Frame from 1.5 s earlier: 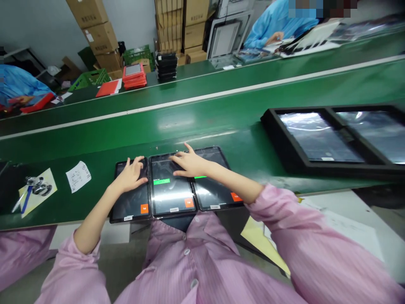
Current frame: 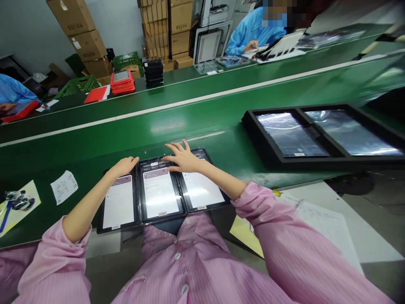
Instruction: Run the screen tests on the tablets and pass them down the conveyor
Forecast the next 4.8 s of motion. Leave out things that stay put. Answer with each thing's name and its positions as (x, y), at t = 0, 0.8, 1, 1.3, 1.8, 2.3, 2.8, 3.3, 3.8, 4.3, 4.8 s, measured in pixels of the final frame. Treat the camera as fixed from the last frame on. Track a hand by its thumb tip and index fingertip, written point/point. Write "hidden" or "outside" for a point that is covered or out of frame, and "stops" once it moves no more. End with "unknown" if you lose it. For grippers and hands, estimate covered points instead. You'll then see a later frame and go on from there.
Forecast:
left hand: (138, 157)/(135, 165) (162, 155)/(157, 160) (172, 149)/(165, 160) unknown
right hand: (167, 167)/(164, 159) (204, 134)/(194, 144) (199, 140)/(197, 150) (196, 144)/(200, 152) (196, 145)/(198, 151) (198, 144)/(197, 152) (204, 155)/(199, 153) (166, 205)/(162, 187) (201, 166)/(208, 153) (205, 160)/(208, 153) (203, 178)/(201, 164)

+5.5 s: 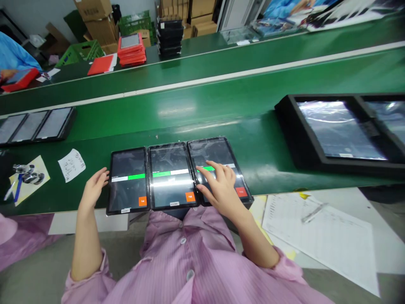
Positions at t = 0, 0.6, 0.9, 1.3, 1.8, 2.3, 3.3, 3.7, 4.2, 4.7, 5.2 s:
left hand: (107, 174)/(107, 169) (110, 208)/(107, 202) (113, 206)/(105, 196) (153, 208)/(159, 204) (150, 209)/(155, 205) (183, 217)/(182, 207) (113, 203)/(108, 192) (131, 201)/(126, 188) (142, 155)/(144, 148) (146, 151)/(145, 148) (145, 152)/(143, 149)
right hand: (200, 183)/(196, 168) (183, 187)/(181, 171) (219, 179)/(221, 164) (228, 182)/(231, 166) (212, 178)/(214, 162) (185, 163)/(186, 145) (243, 164)/(249, 146) (217, 183)/(221, 160) (157, 207)/(153, 191) (258, 189)/(249, 177) (243, 186)/(237, 176)

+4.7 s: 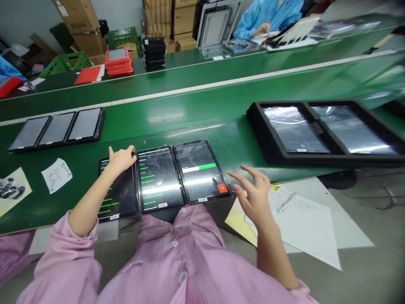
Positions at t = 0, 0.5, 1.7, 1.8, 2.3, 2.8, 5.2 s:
set of three black tablets: (159, 178) (159, 178) (159, 178) (159, 178) (159, 178) (159, 178) (216, 166)
left hand: (134, 156)/(133, 153) (134, 157)/(131, 154) (172, 155)/(173, 150) (172, 156)/(173, 152) stops
right hand: (233, 183)/(226, 173) (222, 181)/(216, 173) (191, 197)/(185, 187) (191, 197)/(185, 187) (213, 148)/(209, 144) (199, 180)/(191, 172) (353, 174)/(337, 176)

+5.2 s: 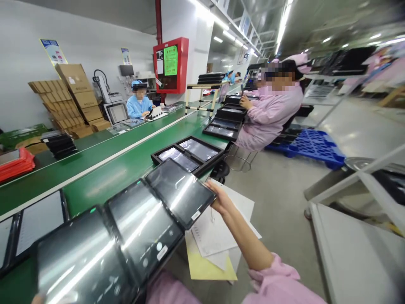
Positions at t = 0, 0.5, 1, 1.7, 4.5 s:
set of three black tablets: (139, 230) (196, 148) (193, 150) (189, 151) (189, 151)
set of three black tablets: (19, 235) (19, 235) (19, 235) (19, 235) (77, 269)
right hand: (205, 181)/(203, 186) (232, 132)/(230, 135) (218, 154)/(221, 154) (200, 169)/(206, 163) (148, 227)/(158, 241)

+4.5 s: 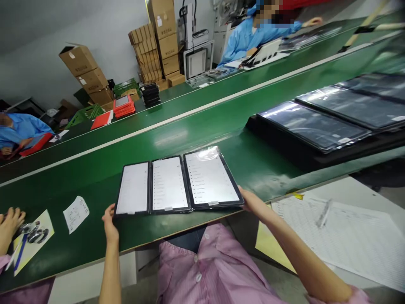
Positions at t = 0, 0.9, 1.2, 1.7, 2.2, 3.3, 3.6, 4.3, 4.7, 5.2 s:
set of three black tablets: (170, 183) (166, 199) stops
left hand: (63, 201)/(53, 199) (142, 224)/(129, 213) (137, 225)/(122, 215) (162, 222)/(155, 210) (163, 219)/(152, 207) (162, 212)/(150, 201) (140, 212)/(129, 205) (135, 195)/(132, 179) (141, 196)/(139, 178) (125, 193)/(127, 187)
right hand: (229, 186)/(233, 202) (230, 179)/(220, 168) (238, 179)/(227, 170) (211, 197)/(201, 185) (208, 199)/(202, 186) (203, 190)/(205, 179) (224, 190)/(229, 177) (174, 185)/(170, 172) (163, 184)/(160, 171) (192, 170)/(190, 164)

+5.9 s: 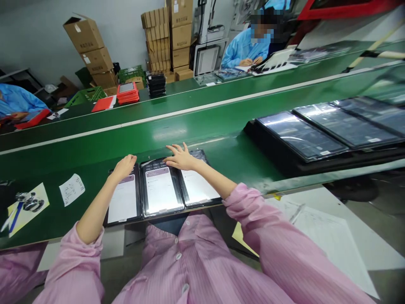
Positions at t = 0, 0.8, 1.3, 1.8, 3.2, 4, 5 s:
left hand: (134, 157)/(135, 161) (136, 151)/(134, 166) (172, 155)/(165, 164) (171, 149)/(167, 159) (131, 167)/(129, 165) (116, 210)/(121, 196) (131, 198)/(129, 189)
right hand: (167, 161)/(164, 160) (212, 136)/(197, 143) (202, 144)/(199, 151) (201, 144)/(204, 154) (204, 148)/(206, 142) (167, 173)/(166, 159) (171, 192)/(171, 176)

